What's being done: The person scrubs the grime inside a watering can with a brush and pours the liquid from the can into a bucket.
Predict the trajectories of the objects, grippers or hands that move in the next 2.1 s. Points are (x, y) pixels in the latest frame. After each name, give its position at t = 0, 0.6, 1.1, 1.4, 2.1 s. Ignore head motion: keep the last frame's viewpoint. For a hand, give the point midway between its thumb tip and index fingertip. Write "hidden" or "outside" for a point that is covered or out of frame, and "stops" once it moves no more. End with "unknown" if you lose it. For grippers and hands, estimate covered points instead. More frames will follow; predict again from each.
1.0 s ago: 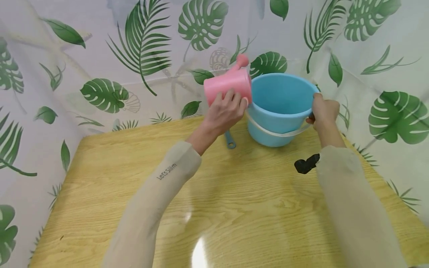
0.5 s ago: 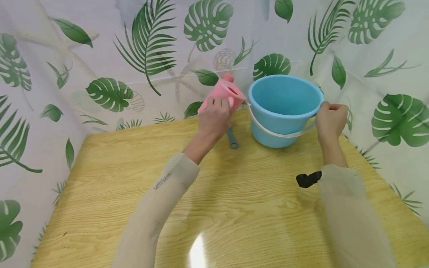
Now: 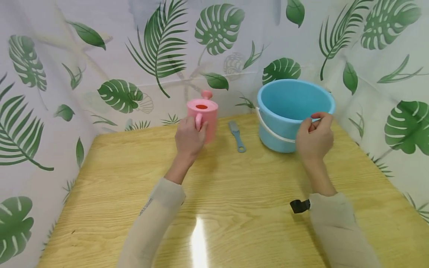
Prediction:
pink watering can: (203, 119) (165, 139) (150, 142) (145, 143) hidden
left hand: (210, 125) (175, 142) (160, 143) (156, 142) unknown
right hand: (310, 119) (245, 143) (231, 144) (229, 144) unknown

